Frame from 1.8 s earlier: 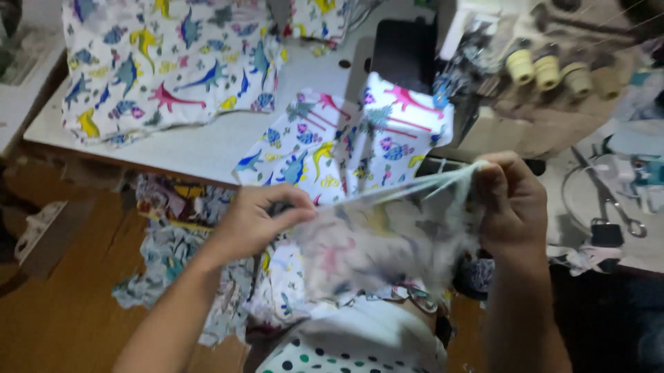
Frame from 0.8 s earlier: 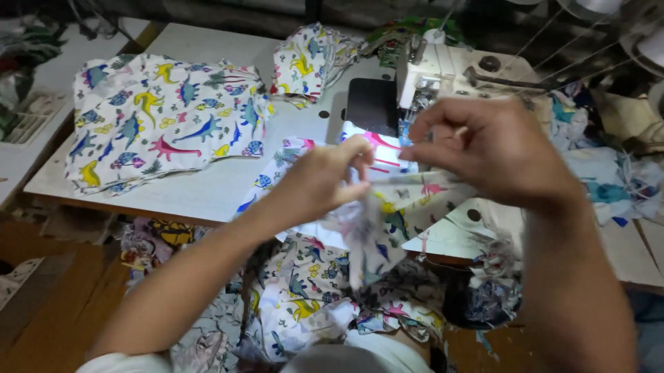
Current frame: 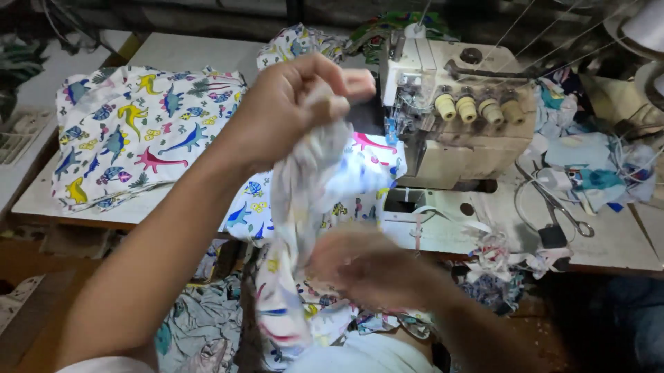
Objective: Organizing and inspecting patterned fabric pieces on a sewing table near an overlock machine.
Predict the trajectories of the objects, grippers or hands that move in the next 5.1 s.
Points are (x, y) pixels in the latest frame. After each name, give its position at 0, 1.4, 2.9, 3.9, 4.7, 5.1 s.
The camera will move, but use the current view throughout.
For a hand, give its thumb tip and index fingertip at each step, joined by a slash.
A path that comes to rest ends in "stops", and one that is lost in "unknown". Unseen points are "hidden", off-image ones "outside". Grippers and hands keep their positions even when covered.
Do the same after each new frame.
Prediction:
dinosaur-print shirt panel: (301, 218) (287, 190) (293, 191) (344, 190) (329, 199) (321, 197)
dinosaur-print shirt panel: (332, 186) (332, 186) (374, 182) (352, 161) (381, 139) (377, 133)
left hand: (349, 100)/(345, 93) (205, 86)/(198, 72) (370, 151)/(371, 131) (370, 159)/(405, 142) (375, 158)/(378, 141) (362, 137)/(369, 127)
right hand: (328, 270)/(325, 260) (389, 150)/(398, 137) (397, 164)/(414, 157) (396, 203)/(426, 152) (396, 169)/(400, 170) (416, 172)/(401, 174)

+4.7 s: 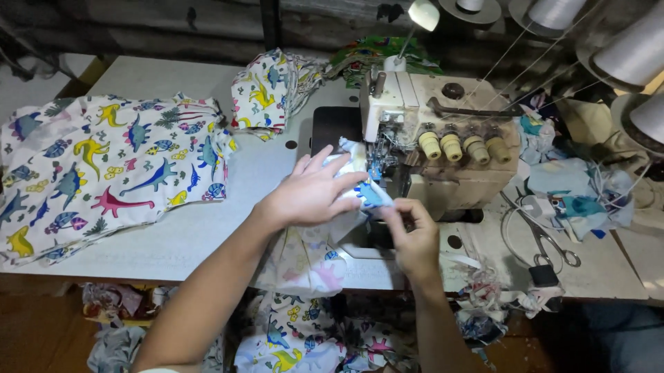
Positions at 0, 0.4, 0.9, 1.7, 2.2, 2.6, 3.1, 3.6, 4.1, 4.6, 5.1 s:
dinosaur-print shirt panel: (311, 243) (303, 242) (309, 248) (325, 233) (319, 238) (322, 231) (313, 221) (313, 230) (307, 241) (353, 251) (313, 247)
left hand: (359, 200)/(362, 179) (346, 179)/(352, 164) (349, 208)/(356, 207) (384, 179)/(386, 175) (369, 188)/(371, 188) (363, 184)/(352, 177) (363, 170)/(353, 163) (361, 173)/(358, 175) (351, 275)/(359, 258) (258, 283)/(266, 282) (342, 144)/(344, 142)
right hand: (382, 209)/(386, 209) (402, 209)/(388, 211) (384, 218)/(373, 199) (399, 202)/(401, 196) (389, 209)/(391, 212) (388, 228)/(400, 225) (380, 215)/(393, 181) (385, 200)/(396, 200) (403, 213)/(386, 210) (468, 215)/(455, 203) (389, 334)/(384, 332)

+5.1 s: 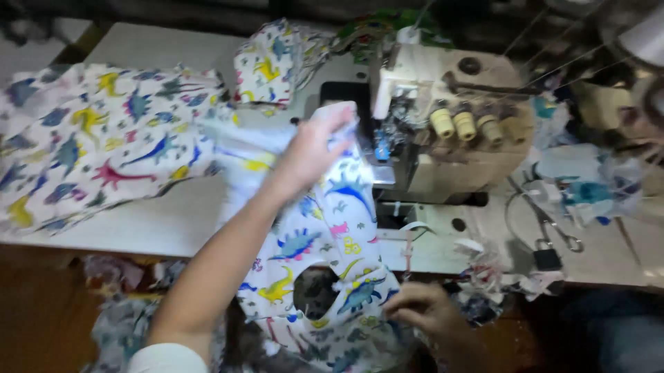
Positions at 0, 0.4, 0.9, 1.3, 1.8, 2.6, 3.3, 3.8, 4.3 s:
dinosaur-print shirt panel: (316, 228) (336, 215) (337, 203) (334, 205) (340, 181) (313, 222) (316, 235) (318, 229) (320, 218)
small dinosaur-print sleeve piece: hidden hidden (267, 63) (233, 73) (336, 283) (361, 196) (344, 162) (347, 146) (362, 170)
left hand: (350, 122)/(351, 121) (364, 115)/(365, 108) (278, 99)/(273, 101) (221, 50)/(232, 48) (343, 220)/(352, 208) (363, 129)/(363, 113) (321, 213)/(312, 191) (331, 177)/(329, 172) (373, 225)/(374, 217)
right hand: (391, 316)/(386, 313) (408, 298)/(411, 304) (420, 312)/(414, 297) (428, 315)/(414, 287) (360, 294)/(359, 287) (391, 227)/(389, 233) (371, 215)/(369, 201) (365, 220)/(367, 214) (374, 231)/(368, 222)

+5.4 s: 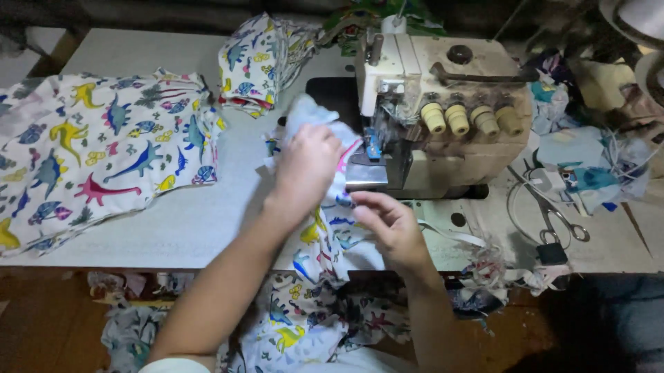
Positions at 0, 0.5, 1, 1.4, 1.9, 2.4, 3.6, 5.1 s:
dinosaur-print shirt panel: (322, 218) (347, 260) (221, 267) (326, 238) (337, 224) (339, 223) (338, 230) (313, 272)
small dinosaur-print sleeve piece: hidden hidden hidden hidden hidden hidden (257, 58) (362, 237)
left hand: (341, 152)/(340, 153) (315, 326)/(320, 316) (81, 280)/(47, 283) (331, 139)/(348, 131) (366, 122)/(362, 120) (360, 123)/(360, 126) (277, 104)/(279, 105) (369, 177)/(368, 172)
right hand: (356, 211)/(351, 193) (410, 201)/(405, 193) (367, 259)/(368, 248) (423, 327)/(417, 316) (426, 301)/(420, 304) (427, 291)/(424, 296) (440, 318)/(436, 311) (377, 265)/(386, 275)

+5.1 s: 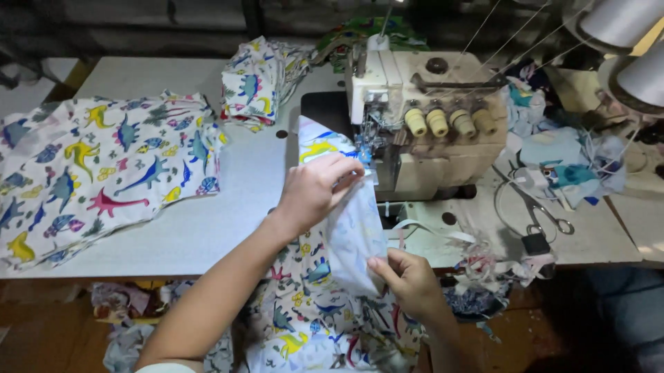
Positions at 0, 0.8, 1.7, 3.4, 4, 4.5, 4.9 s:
dinosaur-print shirt panel: (311, 264) (305, 231) (290, 187) (304, 259) (295, 227) (302, 227) (393, 224)
small dinosaur-print sleeve piece: (356, 233) (343, 186) (337, 165) hidden hidden hidden hidden
left hand: (359, 176)/(358, 172) (307, 93)/(314, 90) (354, 208)/(365, 204) (198, 238)/(192, 239) (234, 263)/(232, 264) (238, 255)/(240, 247) (268, 227)/(268, 210)
right hand: (371, 259)/(381, 269) (369, 224)/(370, 224) (358, 231)/(359, 236) (473, 231)/(464, 215) (354, 256)/(346, 248) (397, 234)/(385, 218) unknown

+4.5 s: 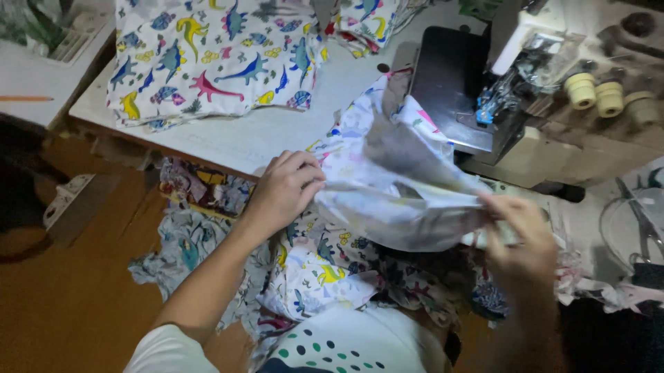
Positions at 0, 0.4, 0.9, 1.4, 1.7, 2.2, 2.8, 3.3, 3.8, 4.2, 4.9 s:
dinosaur-print shirt panel: (394, 176) (557, 205) (575, 203) (368, 199) (367, 206) (410, 190) (433, 175) (407, 177) (414, 174) (418, 165) (420, 129)
left hand: (321, 182)/(324, 175) (395, 163)/(402, 145) (369, 95)/(363, 97) (343, 129)/(348, 127) (384, 142)/(383, 136) (450, 118)/(461, 93) (448, 97)/(456, 83) (352, 158)/(360, 155) (383, 219)/(395, 181) (353, 200)/(359, 185) (443, 148)/(464, 121)

